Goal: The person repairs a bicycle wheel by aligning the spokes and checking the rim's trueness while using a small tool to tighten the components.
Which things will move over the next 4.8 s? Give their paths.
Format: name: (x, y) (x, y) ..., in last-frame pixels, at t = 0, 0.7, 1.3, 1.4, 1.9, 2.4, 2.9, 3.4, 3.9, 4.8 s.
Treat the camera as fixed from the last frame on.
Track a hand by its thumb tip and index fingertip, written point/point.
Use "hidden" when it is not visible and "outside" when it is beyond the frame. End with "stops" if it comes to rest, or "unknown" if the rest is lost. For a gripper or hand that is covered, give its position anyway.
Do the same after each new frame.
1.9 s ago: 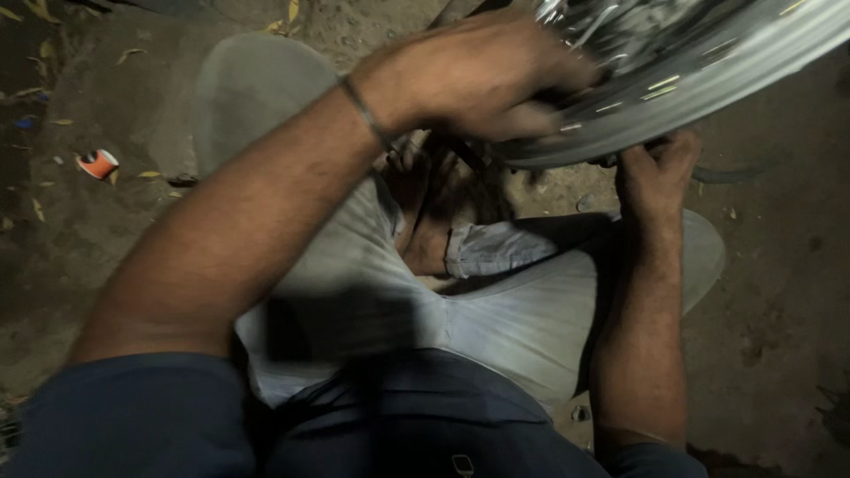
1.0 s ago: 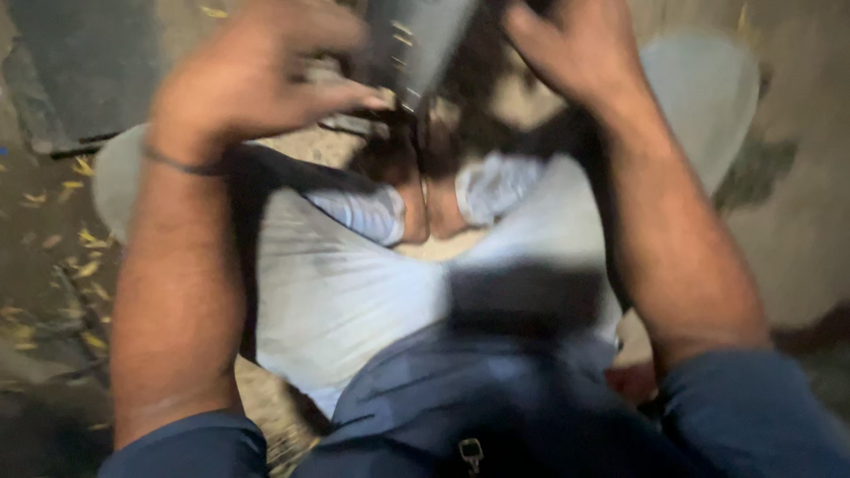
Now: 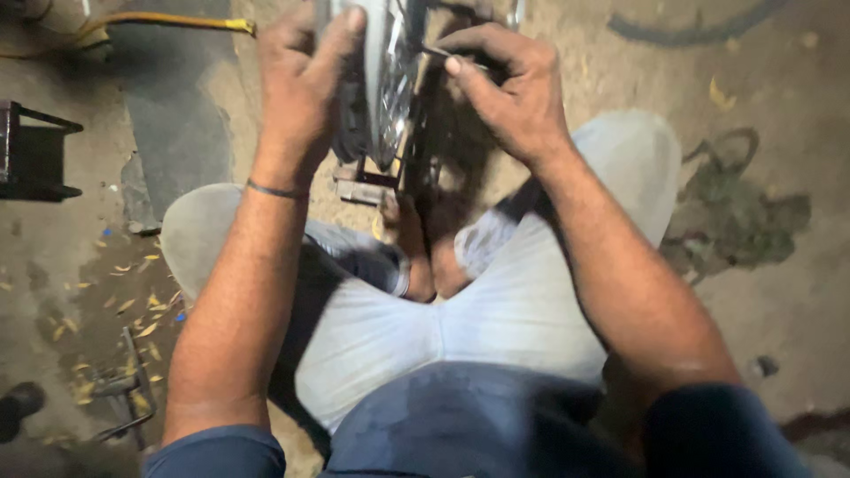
silver spoked wheel: (379, 66) outside outside outside outside outside outside outside outside outside
small metal spoke wrench: (438, 54) outside (426, 3) (427, 7) (428, 22) hidden hidden hidden hidden hidden
left hand: (355, 23)/(356, 47) (360, 44)/(368, 33) (368, 28)/(371, 12) (374, 39)/(375, 27) (371, 48)/(370, 37) (370, 42)/(358, 6) (377, 44)/(367, 27) (386, 57)/(390, 18) (380, 51)/(377, 30) (376, 46)/(378, 18)
right hand: (457, 68)/(449, 52) outside (431, 78)/(422, 78) (403, 100)/(405, 93) (431, 44)/(417, 4) (420, 56)/(418, 44) (420, 65)/(417, 56) outside/(422, 1) (459, 67)/(455, 114) (445, 8)/(463, 25)

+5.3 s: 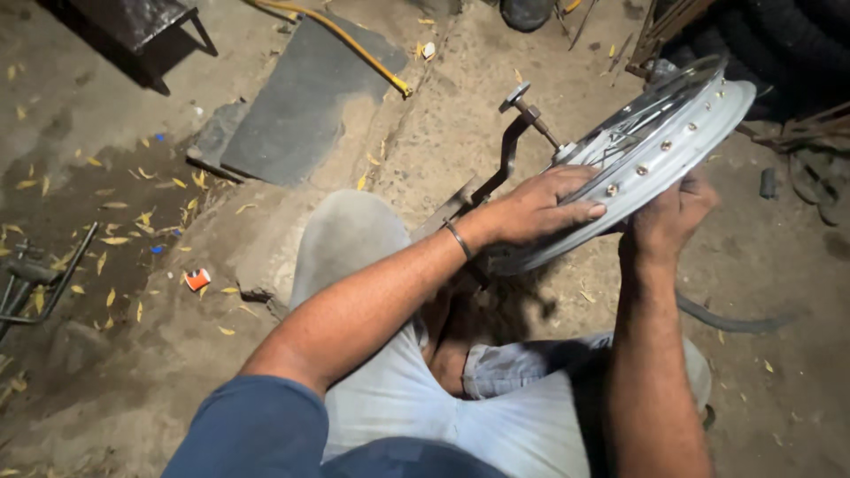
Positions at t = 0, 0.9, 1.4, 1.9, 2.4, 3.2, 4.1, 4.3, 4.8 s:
silver spoked wheel: (637, 153) (631, 154) (667, 164) (628, 158) (609, 162) (590, 182) (530, 225) stops
small metal spoke wrench: hidden (591, 240) (630, 252) (617, 236) (626, 223) (647, 216) hidden hidden hidden
left hand: (601, 216)/(607, 196) (605, 201)/(595, 183) (637, 179)/(631, 146) (617, 161)/(635, 119) (488, 197)/(501, 182) (498, 200)/(506, 190) (498, 208)/(504, 194) stops
right hand: (669, 161)/(648, 166) (596, 247)/(587, 272) (624, 259)/(625, 250) (606, 244)/(605, 236) (631, 235)/(621, 231) (646, 227)/(636, 223) (639, 243)/(625, 255) (637, 239)/(623, 255) (637, 236)/(621, 255)

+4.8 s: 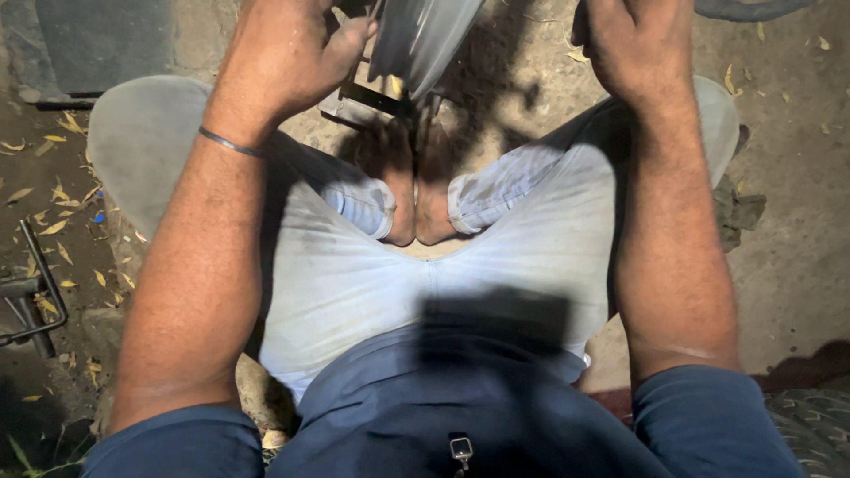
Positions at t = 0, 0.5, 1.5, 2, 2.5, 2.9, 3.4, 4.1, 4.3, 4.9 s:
silver spoked wheel: (425, 37) (444, 2) outside outside outside outside outside outside outside outside
left hand: (358, 33)/(348, 3) (357, 15)/outside (348, 22)/(351, 29) (347, 19)/(355, 23) (344, 18)/(350, 23) (344, 24)/(352, 28) (350, 21)/(362, 22) (366, 28)/(362, 16) (404, 59)/(371, 20) (408, 85)/(391, 43)
right hand: outside/(582, 19) outside outside outside outside outside outside outside stops

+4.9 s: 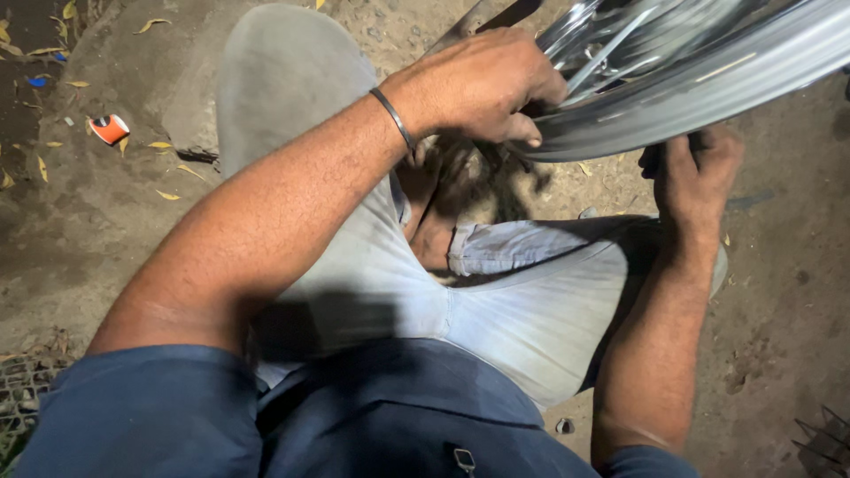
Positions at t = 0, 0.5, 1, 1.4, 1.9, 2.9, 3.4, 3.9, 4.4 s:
left hand: (536, 145)/(544, 109) (594, 111)/(642, 54) (588, 132)/(613, 72) (587, 136)/(598, 77) (580, 140)/(580, 88) (565, 138)/(576, 82) (562, 141)/(571, 85) (574, 128)/(595, 82) (533, 140)/(544, 112)

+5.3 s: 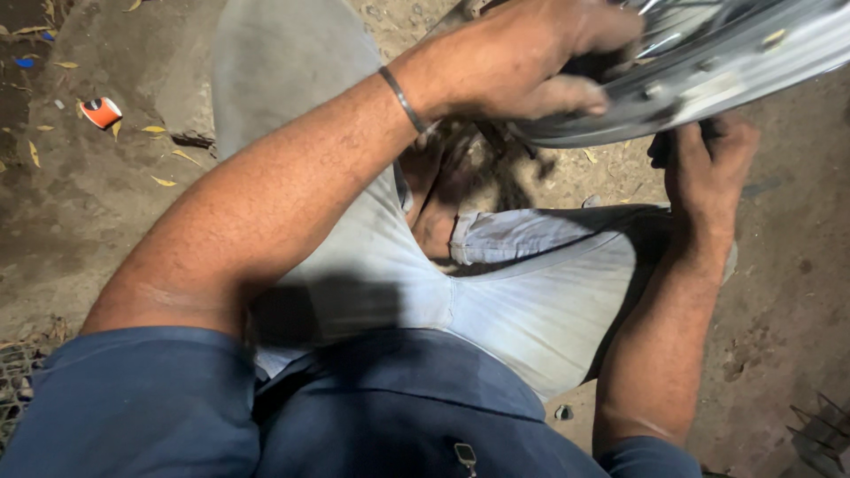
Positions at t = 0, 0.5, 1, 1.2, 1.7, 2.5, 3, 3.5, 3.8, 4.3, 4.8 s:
silver spoked wheel: (691, 56) (687, 58) (684, 61) (692, 60) (668, 107) (651, 107) (780, 9) outside outside (676, 55) outside
small metal spoke wrench: hidden hidden hidden hidden hidden (617, 143) hidden hidden hidden (675, 85) hidden
left hand: (605, 114)/(609, 67) (568, 127)/(568, 84) (572, 120)/(572, 88) (597, 122)/(613, 70) (603, 116)/(625, 73) (619, 134)/(626, 93) (655, 95)/(683, 27) (641, 81)/(671, 32) (654, 80)/(663, 47) (677, 52)/outside (626, 38)/(581, 57)
right hand: (682, 108)/(666, 129) (686, 108)/(675, 119) (686, 105)/(670, 122) (682, 107)/(669, 123) (681, 125)/(675, 124) (631, 164)/(637, 151) (676, 131)/(687, 116) (783, 35)/(734, 37) (673, 135)/(613, 150) (682, 124)/(667, 120) (640, 109)/(671, 86)

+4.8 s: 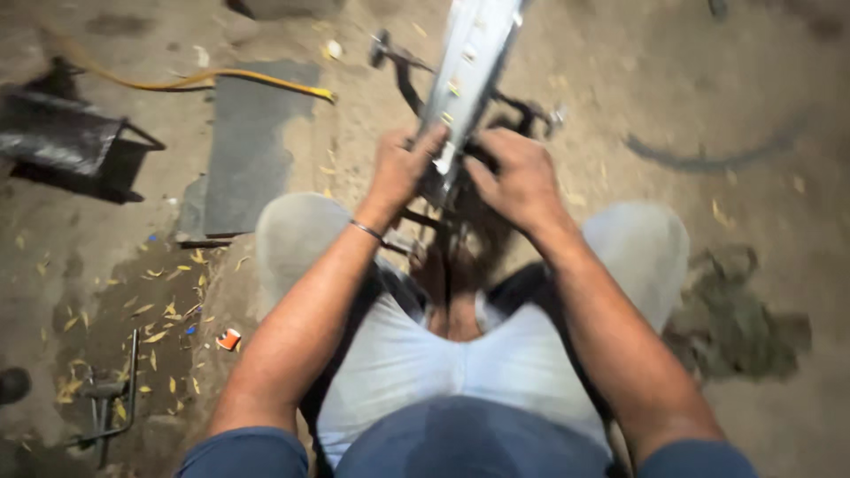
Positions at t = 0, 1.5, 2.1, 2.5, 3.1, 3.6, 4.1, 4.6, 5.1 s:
silver spoked wheel: (465, 73) (463, 50) (473, 44) (483, 70) (493, 41) (474, 98) (450, 164) (440, 181) (442, 182)
small metal spoke wrench: hidden hidden hidden (568, 131) (561, 123) (555, 116) hidden hidden hidden
left hand: (441, 126)/(434, 148) (439, 123)/(436, 132) (440, 125)/(433, 137) (464, 91)/(455, 59) (392, 139)/(410, 90) (411, 164)/(410, 144) (405, 190)/(411, 178) (405, 189)/(400, 181) (400, 186)/(397, 183)
right hand: (465, 155)/(470, 133) (451, 185)/(452, 185) (454, 185)/(457, 185) (551, 144)/(557, 149) (551, 119)/(551, 128) (546, 123)/(534, 129) (516, 164)/(509, 149) (472, 220)/(474, 210) (470, 212)/(475, 210)

